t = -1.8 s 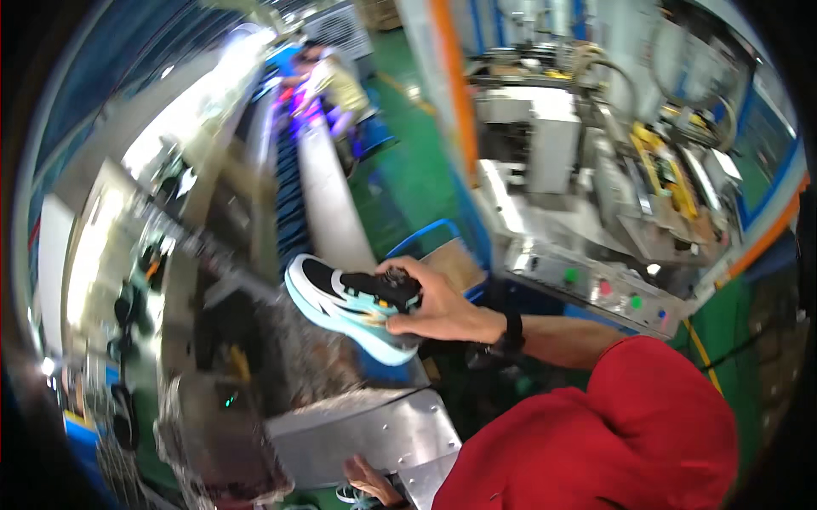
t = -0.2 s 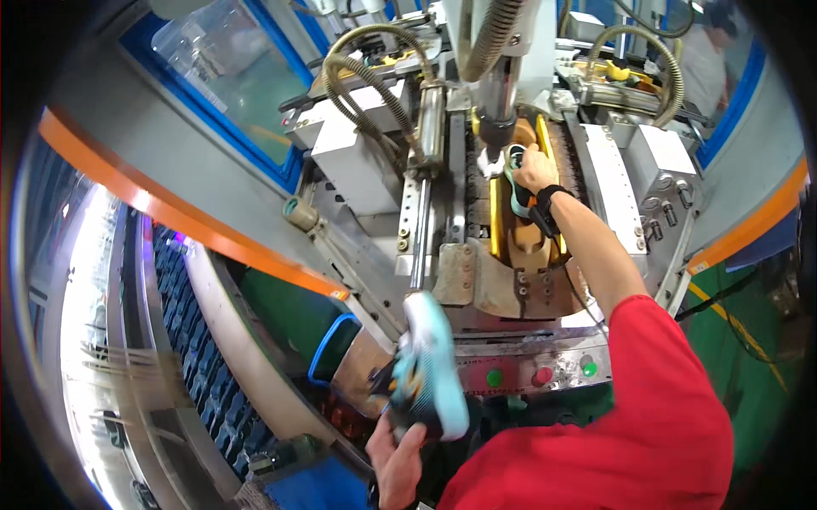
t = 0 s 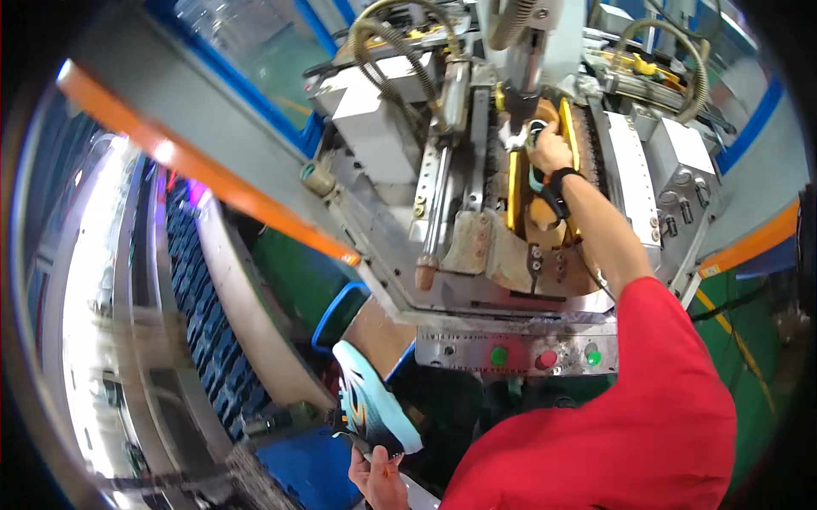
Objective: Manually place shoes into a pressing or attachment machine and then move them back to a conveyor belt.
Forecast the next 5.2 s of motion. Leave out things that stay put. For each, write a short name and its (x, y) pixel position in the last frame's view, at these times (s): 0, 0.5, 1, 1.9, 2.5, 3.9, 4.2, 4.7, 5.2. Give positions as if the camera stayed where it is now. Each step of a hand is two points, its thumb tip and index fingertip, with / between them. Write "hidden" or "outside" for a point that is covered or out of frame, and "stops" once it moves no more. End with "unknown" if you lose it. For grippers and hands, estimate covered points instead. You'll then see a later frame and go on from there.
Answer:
black and turquoise sneaker: (537, 156) (541, 172) hidden hidden hidden hidden hidden hidden hidden
black and turquoise sneaker: (370, 405) (428, 467) outside outside outside stops
black and turquoise sneaker: hidden hidden hidden hidden hidden (724, 163) (617, 137) (606, 138) (608, 146)
black and turquoise sneaker: hidden hidden hidden hidden hidden (590, 131) (617, 211) (474, 416) (473, 498)
left hand: (383, 442)/(371, 429) (431, 491)/(433, 483) outside outside outside (596, 144)/(585, 139) (614, 240)/(599, 226) (494, 450)/(476, 442) (482, 504)/(479, 497)
right hand: (537, 148)/(554, 129) (482, 330)/(476, 331) (255, 411)/(242, 409) outside unknown

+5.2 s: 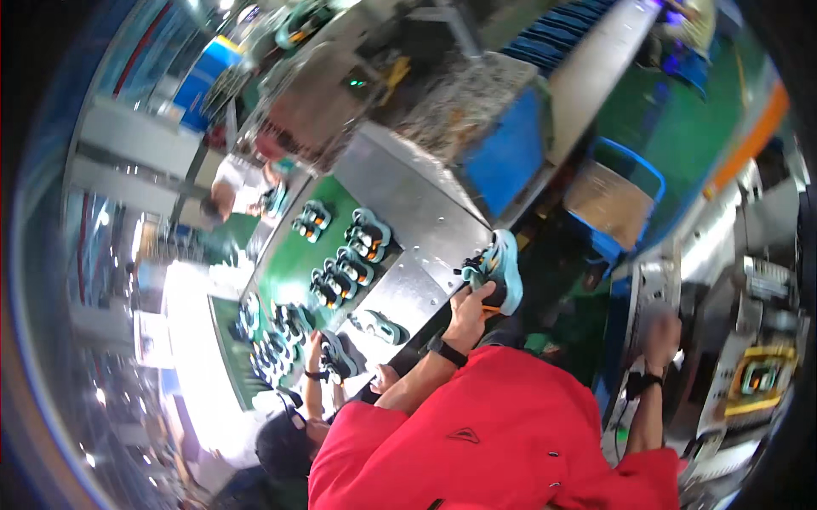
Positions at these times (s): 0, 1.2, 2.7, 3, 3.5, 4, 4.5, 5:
black and turquoise sneaker: (494, 274) (390, 227) stops
black and turquoise sneaker: hidden outside outside outside (744, 436) (759, 400) (756, 412) hidden
black and turquoise sneaker: hidden hidden hidden (752, 424) (747, 428) (673, 316) (533, 321) (346, 249)
left hand: (491, 284)/(493, 280) (400, 221)/(393, 227) (711, 479)/(727, 450) (735, 439)/(754, 407) (734, 417)/(738, 402) (638, 332)/(640, 301) (521, 336)/(518, 328) (351, 254)/(352, 253)
right hand: (660, 321)/(666, 313) outside outside unknown

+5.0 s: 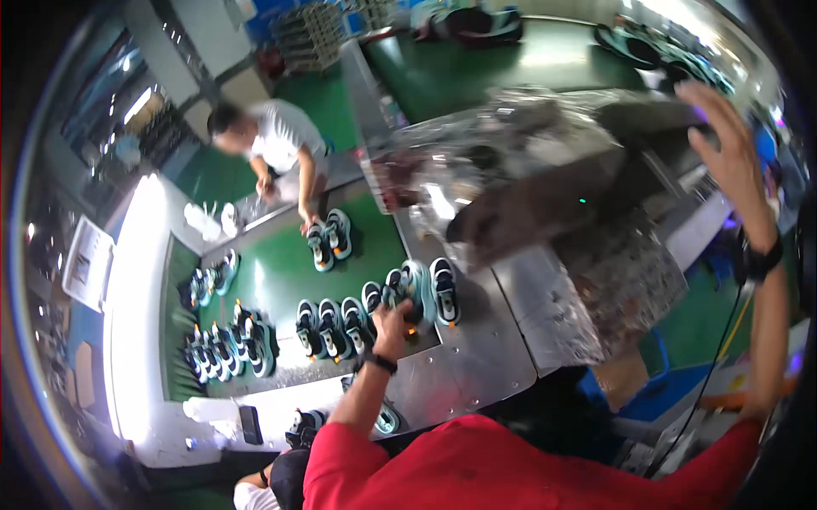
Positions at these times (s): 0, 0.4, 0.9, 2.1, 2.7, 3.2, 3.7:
black and turquoise sneaker: (408, 293) (359, 231) (371, 221) stops
black and turquoise sneaker: hidden (488, 23) (551, 27) hidden hidden outside hidden
left hand: (409, 301)/(407, 298) (364, 233)/(345, 229) (385, 245)/(368, 234) unknown
right hand: (703, 132)/(688, 89) (497, 27)/(473, 9) (566, 11)/(571, 9) unknown

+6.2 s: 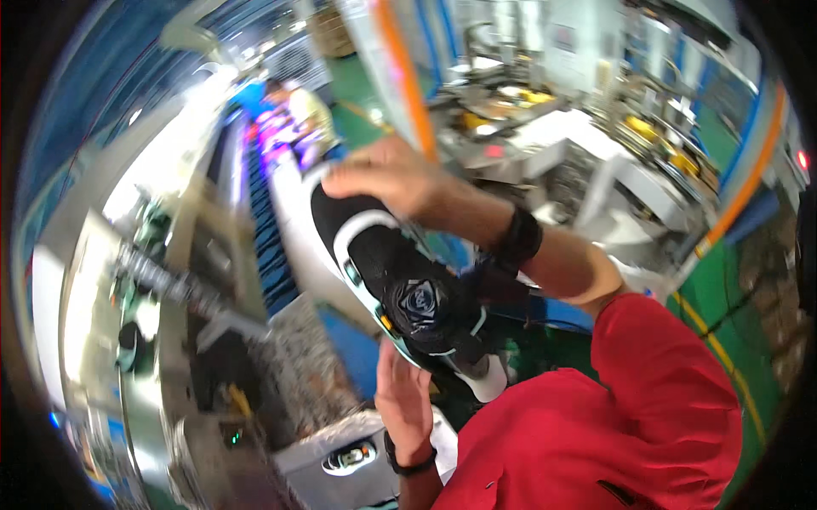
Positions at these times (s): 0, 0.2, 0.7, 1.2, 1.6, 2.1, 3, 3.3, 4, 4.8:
black and turquoise sneaker: (402, 287) (565, 225) (679, 194) (679, 168) (597, 169) (599, 158) hidden hidden hidden hidden
black and turquoise sneaker: hidden hidden (634, 161) (600, 166) (568, 175) (510, 298) outside outside hidden hidden
black and turquoise sneaker: hidden hidden hidden hidden hidden hidden hidden (131, 401) (99, 377) (650, 193)
left hand: (378, 393)/(389, 343) (523, 257)/(533, 234) (634, 179)/(619, 181) (600, 173)/(593, 173) (555, 211)/(541, 208) (516, 334)/(504, 335) outside outside (355, 492)/(325, 479) (627, 213)/(606, 196)
right hand: (335, 198)/(333, 204) (527, 164)/(514, 171) (680, 206)/(683, 199) (685, 174)/(691, 169) (596, 160)/(604, 158) (565, 239)/(562, 234) (196, 286)/(165, 290) (130, 334)/(109, 353) (67, 366)/(55, 336) (646, 208)/(635, 181)

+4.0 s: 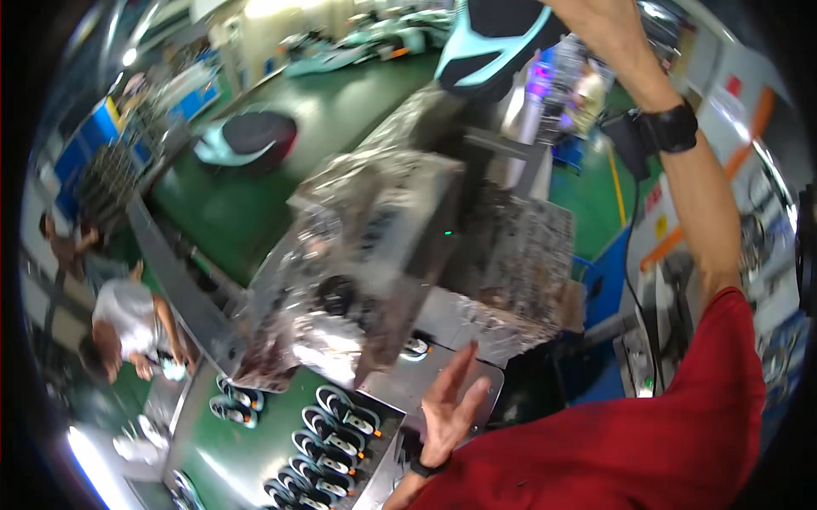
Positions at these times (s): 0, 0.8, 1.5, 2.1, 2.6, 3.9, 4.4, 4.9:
black and turquoise sneaker: (495, 41) (740, 408) (731, 460) (721, 378) (728, 368) hidden hidden hidden
black and turquoise sneaker: hidden hidden (730, 382) (749, 361) (698, 356) (252, 369) hidden hidden
black and turquoise sneaker: hidden hidden hidden hidden hidden (245, 149) (265, 133) (704, 344)
left hand: (485, 381)/(464, 345) (724, 403)/(726, 384) (714, 391)/(713, 374) (704, 371)/(700, 364) (639, 387)/(634, 376) (272, 369)/(260, 374) (431, 404)/(435, 384) (685, 347)/(699, 337)
right hand: outside (730, 413)/(738, 396) (724, 469)/(729, 470) (723, 372)/(725, 376) (688, 384)/(689, 382) (276, 138)/(247, 142) outside (747, 268)/(731, 259)

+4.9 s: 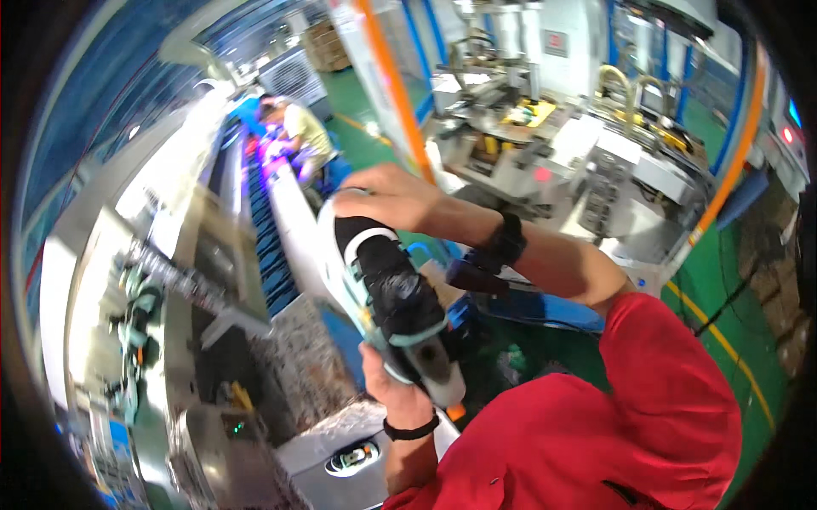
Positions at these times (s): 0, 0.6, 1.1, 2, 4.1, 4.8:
black and turquoise sneaker: (389, 306) (649, 191) (686, 199) (581, 158) hidden hidden
black and turquoise sneaker: hidden (655, 145) (596, 159) (529, 198) outside hidden
left hand: (356, 346)/(392, 297) (633, 190)/(617, 184) (606, 177)/(585, 167) (518, 265)/(504, 268) (392, 500)/outside (569, 193)/(561, 184)
right hand: (342, 214)/(345, 214) (658, 201)/(660, 190) (692, 201)/(700, 197) (575, 168)/(575, 154) unknown

